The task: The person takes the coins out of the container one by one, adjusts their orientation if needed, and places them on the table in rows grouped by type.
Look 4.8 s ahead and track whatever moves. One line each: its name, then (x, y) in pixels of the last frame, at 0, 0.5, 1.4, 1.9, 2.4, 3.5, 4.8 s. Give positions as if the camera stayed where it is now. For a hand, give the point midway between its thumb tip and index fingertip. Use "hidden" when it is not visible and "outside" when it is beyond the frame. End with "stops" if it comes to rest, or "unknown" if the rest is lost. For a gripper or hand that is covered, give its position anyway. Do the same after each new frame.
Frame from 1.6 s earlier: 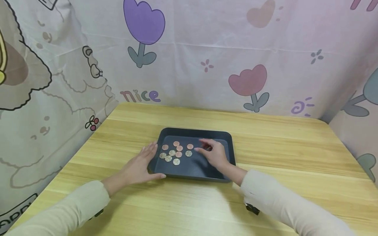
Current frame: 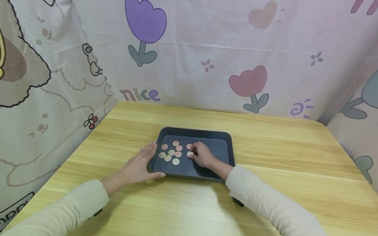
gold coin: (190, 155) (195, 157) (222, 140) (243, 147) (244, 150) stops
right hand: (186, 156) (192, 156) (222, 141) (243, 147) (245, 153) (229, 136) (186, 141)

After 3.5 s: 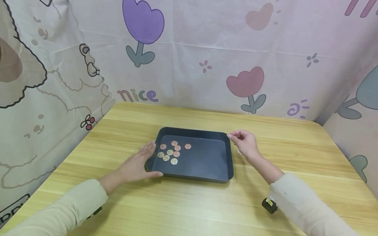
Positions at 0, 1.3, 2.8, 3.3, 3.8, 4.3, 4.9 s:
copper coin: (188, 146) (188, 146) (193, 148) (201, 146) (217, 147) (238, 154) (242, 164)
right hand: (227, 137) (183, 141) (189, 149) (201, 146) (217, 147) (237, 156) (243, 166)

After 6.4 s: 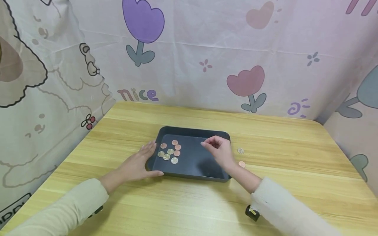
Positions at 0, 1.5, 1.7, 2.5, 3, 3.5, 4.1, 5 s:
gold coin: (174, 160) (174, 160) (175, 161) (182, 160) (195, 157) (219, 150) (246, 150) (253, 153)
right hand: (200, 145) (169, 161) (170, 161) (180, 159) (194, 157) (219, 151) (246, 150) (254, 154)

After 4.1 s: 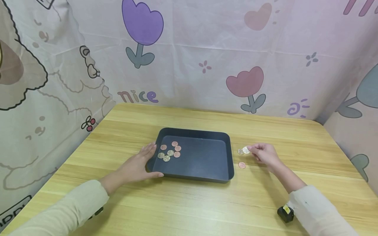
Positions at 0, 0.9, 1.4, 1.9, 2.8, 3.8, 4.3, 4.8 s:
right hand: (246, 150) (254, 155) (254, 150) (241, 141) (189, 143) (172, 154) (172, 155) (175, 157)

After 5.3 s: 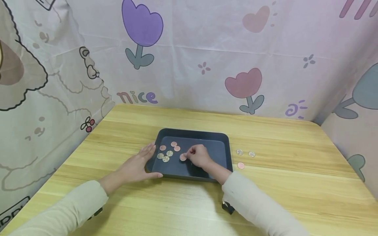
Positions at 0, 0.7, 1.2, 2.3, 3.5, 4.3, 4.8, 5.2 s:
copper coin: (183, 157) (203, 152) (223, 153) (253, 165) stops
right hand: (182, 157) (203, 153) (223, 155) (253, 168) (235, 148) (194, 139) (178, 137) (174, 139)

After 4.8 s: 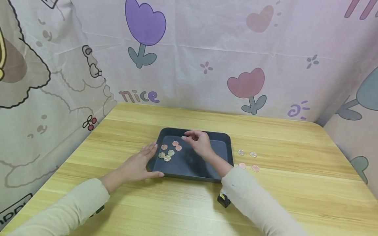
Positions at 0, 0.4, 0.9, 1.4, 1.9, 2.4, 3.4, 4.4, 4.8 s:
copper coin: (178, 148) (178, 148) (178, 148) (179, 149) (183, 153) (193, 151) (228, 151) (265, 168) (270, 171)
right hand: (180, 137) (175, 138) (173, 145) (174, 148) (180, 153) (192, 152) (228, 152) (265, 170) (271, 174)

